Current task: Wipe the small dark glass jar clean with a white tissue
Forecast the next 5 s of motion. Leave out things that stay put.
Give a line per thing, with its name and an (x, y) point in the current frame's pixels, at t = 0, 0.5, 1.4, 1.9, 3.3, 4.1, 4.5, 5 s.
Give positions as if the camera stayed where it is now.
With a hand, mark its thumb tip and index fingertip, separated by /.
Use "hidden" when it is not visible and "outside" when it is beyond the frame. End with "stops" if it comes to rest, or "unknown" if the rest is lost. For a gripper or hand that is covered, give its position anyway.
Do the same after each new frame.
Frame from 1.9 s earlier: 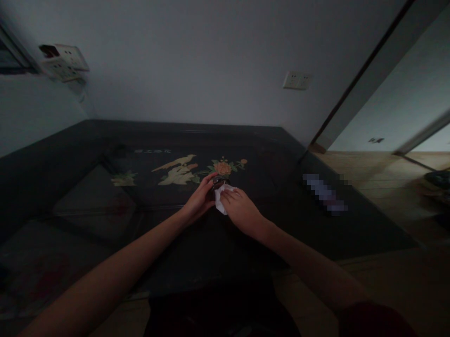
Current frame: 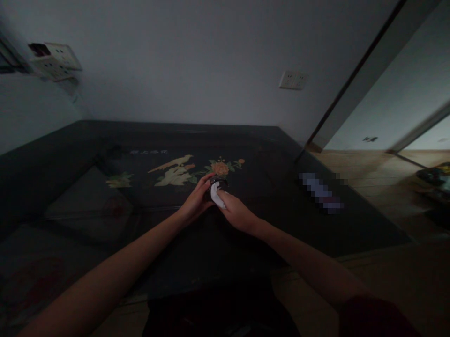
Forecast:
right hand: (217, 204)/(209, 198) (221, 203)/(215, 198) (221, 203)/(216, 197) (217, 203)/(211, 200) (217, 198)/(211, 196) (220, 205)/(211, 205) (219, 194)/(211, 190) (223, 205)/(215, 202)

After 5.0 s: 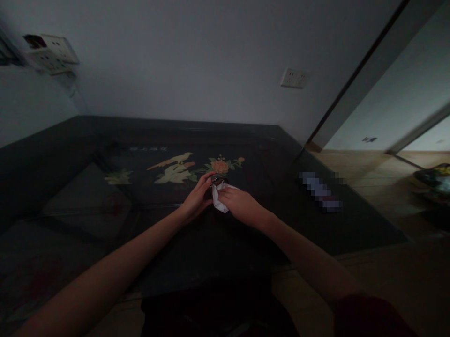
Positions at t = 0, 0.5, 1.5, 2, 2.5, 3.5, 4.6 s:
small dark glass jar: (219, 184) (217, 182) (219, 185) (219, 185) (220, 185) (220, 185) (211, 176)
white tissue: (220, 198) (222, 192) (222, 188) (219, 191) (219, 196) (219, 197) (248, 167)
right hand: (223, 203)/(214, 200) (217, 192)/(211, 188) (217, 196)/(213, 194) (219, 200)/(210, 197) (223, 203)/(214, 203) (223, 202)/(215, 203) (248, 170)/(247, 164)

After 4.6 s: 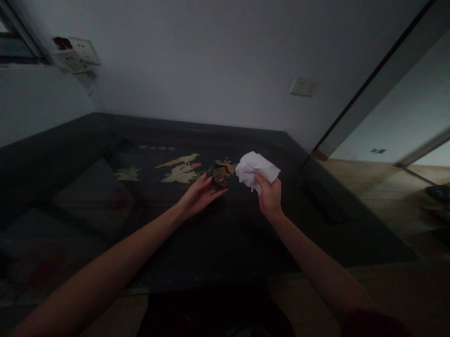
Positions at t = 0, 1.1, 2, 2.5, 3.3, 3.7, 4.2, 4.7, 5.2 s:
small dark glass jar: (218, 178) (223, 184) (222, 184) (220, 183) (217, 168) stops
white tissue: (255, 171) (224, 190) (232, 192) (221, 200) (216, 178) (214, 177) (215, 182) (215, 174) (214, 184)
left hand: (214, 179)/(219, 169) (218, 180)/(221, 172) (217, 182)/(222, 174) (217, 178)/(220, 172) (210, 162)/(215, 163) (209, 163)/(213, 161) (211, 162)/(216, 163) stops
right hand: (255, 175)/(255, 168) (223, 198)/(216, 198) (225, 192)/(219, 196) (224, 199)/(215, 195) (219, 183)/(215, 185) (215, 182)/(208, 182) (218, 184)/(213, 184) (214, 179)/(208, 180) (218, 185)/(214, 186)

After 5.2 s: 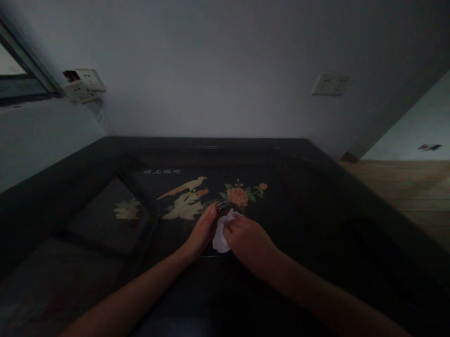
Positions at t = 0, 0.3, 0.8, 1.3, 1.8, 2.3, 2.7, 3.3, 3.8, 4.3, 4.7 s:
white tissue: (223, 232) (222, 233) (222, 224) (222, 232) (221, 225) (221, 226) (227, 223) (223, 230) (223, 223) (226, 233) (223, 222)
right hand: (229, 236)/(224, 234) (227, 239)/(223, 237) (222, 234)/(217, 234) (227, 236)/(221, 235) (221, 235)/(214, 230) (225, 233)/(219, 230) (221, 223)/(216, 231) (227, 236)/(221, 230) (217, 236)/(215, 230) (231, 234)/(224, 230) (222, 230)/(215, 233)

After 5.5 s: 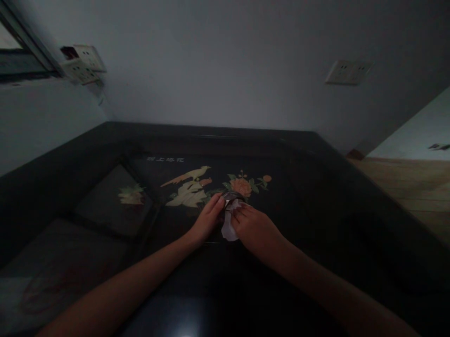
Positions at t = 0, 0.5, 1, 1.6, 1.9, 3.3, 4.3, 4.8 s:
white tissue: (230, 222) (234, 214) (228, 221) (229, 211) (226, 214) (227, 215) (230, 209) (233, 216)
left hand: (225, 199)/(230, 198) (223, 196)/(226, 197) (225, 197)/(230, 198) (222, 195)/(226, 195) (221, 194)/(227, 196) (220, 192)/(233, 196) (222, 196)/(227, 186) (224, 196)/(229, 186)
right hand: (234, 222)/(228, 217) (229, 214)/(221, 214) (233, 223)/(226, 219) (222, 225)/(219, 217) (227, 229)/(220, 219) (229, 223)/(222, 217) (232, 221)/(222, 215) (236, 220)/(232, 218)

